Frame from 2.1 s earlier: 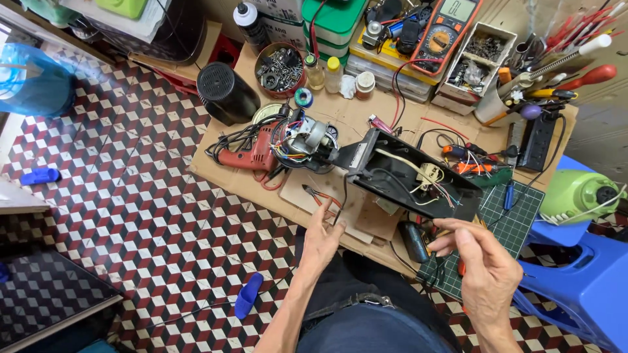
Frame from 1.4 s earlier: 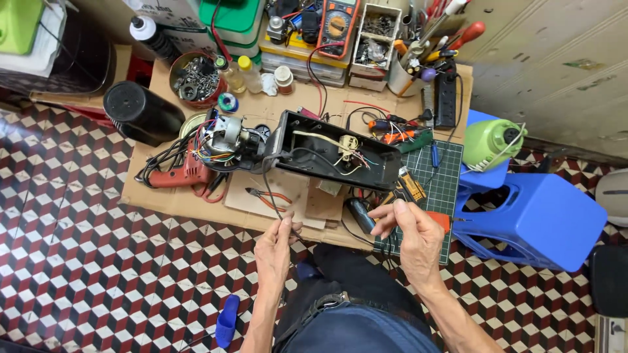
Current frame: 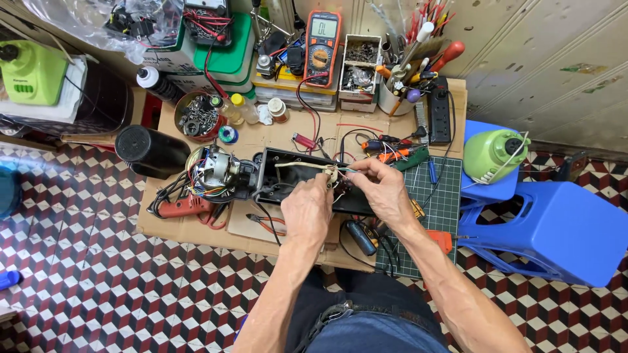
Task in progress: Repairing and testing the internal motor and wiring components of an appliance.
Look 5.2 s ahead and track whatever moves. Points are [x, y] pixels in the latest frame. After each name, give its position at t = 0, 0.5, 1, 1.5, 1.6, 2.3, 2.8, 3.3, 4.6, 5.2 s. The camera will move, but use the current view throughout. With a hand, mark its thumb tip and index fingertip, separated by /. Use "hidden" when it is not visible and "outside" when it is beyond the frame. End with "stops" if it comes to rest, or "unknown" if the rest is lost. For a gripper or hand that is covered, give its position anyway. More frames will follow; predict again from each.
black appliance housing with motor: [292, 178] [289, 186] [279, 188] stops
cream switch assembly with wires: [331, 176] [329, 186] [323, 186] [320, 186] [319, 185] [322, 187] [325, 184] [319, 184] [321, 184] [323, 180]
orange soldering gun: [439, 241] [439, 241] [439, 241] [439, 241] [439, 241] [439, 241] [439, 241] [420, 250] [434, 252] [434, 252]
left hand: [328, 191]/[323, 182] [314, 197]/[316, 195] [310, 201]/[311, 199] [315, 205]/[319, 200] [318, 208]/[320, 200] [328, 201]/[320, 183] [329, 188]/[329, 180] [317, 175]/[315, 166] [312, 169]/[313, 165] [317, 166]/[319, 163]
right hand: [351, 175]/[349, 170] [351, 194]/[348, 189] [351, 205]/[346, 196] [337, 208]/[344, 195] [338, 206]/[342, 196] [343, 196]/[343, 190] [352, 175]/[349, 173] [416, 232]/[411, 236] [362, 202]/[356, 200] [320, 199]/[316, 189]

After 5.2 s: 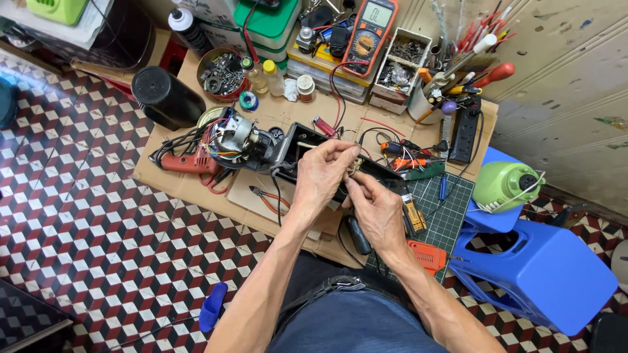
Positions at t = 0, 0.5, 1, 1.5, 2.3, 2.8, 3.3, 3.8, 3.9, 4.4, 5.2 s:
black appliance housing with motor: [309, 157] [309, 157] [309, 157] [309, 157] [309, 157] [347, 169] [345, 147] [341, 171] [337, 175] [331, 178] [328, 172]
cream switch assembly with wires: [352, 167] [342, 167] [336, 171] [463, 144] stops
yellow and black cordless drill: [404, 214] [404, 214] [404, 214] [404, 214] [408, 221] [429, 215] [445, 207] [441, 208] [442, 206] [442, 207] [454, 196]
left hand: [355, 151]/[355, 148] [342, 173]/[340, 152] [345, 188]/[346, 177] [263, 211]/[262, 211] [325, 236]/[320, 217] [352, 211]/[389, 151] [359, 184]/[374, 115] [351, 210]/[392, 159] [347, 216]/[391, 169] [347, 218]/[386, 168] [363, 200]/[364, 181]
right hand: [349, 184]/[346, 174] [355, 178]/[351, 176] [379, 162]/[373, 166] [463, 222]/[447, 227] [388, 228]/[391, 231] [411, 225]/[418, 224] [431, 220]/[444, 218] [429, 221]/[438, 224] [429, 220]/[437, 224] [429, 220]/[436, 222] [449, 203]/[454, 194]

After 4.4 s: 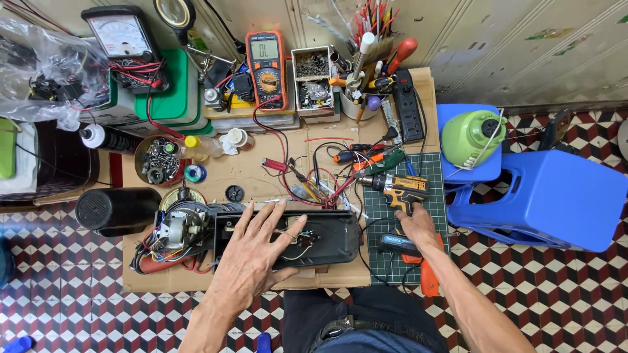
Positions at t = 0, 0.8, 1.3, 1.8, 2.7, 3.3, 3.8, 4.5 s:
cream switch assembly with wires: [295, 227] [295, 227] [281, 266] [274, 269] [262, 286] [259, 291] [270, 275] [273, 272]
left hand: [293, 273]/[306, 213] [294, 256]/[285, 239] [300, 249]/[298, 240] [290, 246]/[294, 230] [294, 237]/[282, 222] [288, 228]/[285, 220] [279, 224]/[288, 216] [277, 220]/[289, 210]
right hand: [398, 212]/[407, 209] [397, 202]/[400, 188] [316, 230]/[314, 221] [322, 216]/[315, 215] [309, 224]/[307, 216] [303, 230]/[300, 214] [326, 213]/[319, 207] [320, 206]/[316, 203]

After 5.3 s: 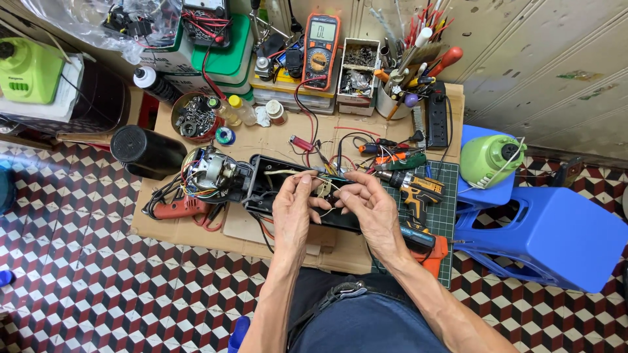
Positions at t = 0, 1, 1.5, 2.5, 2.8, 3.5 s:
left hand: [304, 177]/[315, 173] [307, 179]/[316, 176] [317, 190]/[315, 179] [290, 200]/[291, 189] [295, 200]/[292, 188] [314, 205]/[320, 208]
right hand: [344, 194]/[345, 176] [346, 195]/[346, 178] [352, 197]/[352, 180] [335, 195]/[335, 182] [333, 207]/[332, 199] [331, 224]/[326, 213]

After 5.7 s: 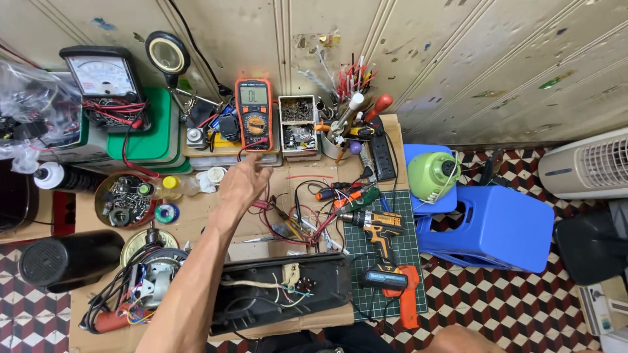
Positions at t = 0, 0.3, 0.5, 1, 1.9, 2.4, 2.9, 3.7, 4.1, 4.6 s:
orange digital multimeter: [255, 116] [253, 124] [251, 125] [249, 122] [263, 130] [253, 134] [248, 137] stops
red and black test leads: [270, 211] [270, 211] [270, 211] [270, 211] [270, 211] [240, 191] [277, 167] [339, 178] [360, 192] [387, 289]
left hand: [269, 169]/[259, 155] [257, 141]/[248, 146] [258, 135]/[255, 151] [242, 156]/[243, 165] [257, 158]/[262, 174] [242, 152]/[267, 163] [296, 203]/[298, 215] [337, 218]/[351, 209] [350, 176]/[371, 173] [369, 345]/[377, 337]

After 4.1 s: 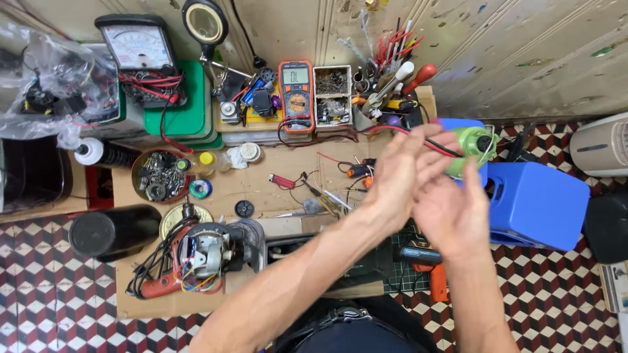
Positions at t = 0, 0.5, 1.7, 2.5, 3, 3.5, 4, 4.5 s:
red and black test leads: [432, 143] [446, 239] [364, 284] [360, 280] [386, 258] [388, 263] [353, 280] [342, 284]
left hand: [416, 129]/[436, 128] [421, 296]/[426, 291] [332, 267]/[326, 260] [329, 274]/[331, 257] [325, 264]/[314, 258] [321, 248]/[337, 251] [321, 277]/[321, 272] [318, 291]/[322, 273]
right hand: [475, 159]/[418, 155] [518, 191]/[512, 189] [362, 288]/[345, 277] [361, 279]/[347, 269] [385, 248]/[372, 240] [385, 253]/[372, 242] [352, 281]/[340, 272] [342, 286]/[329, 269]

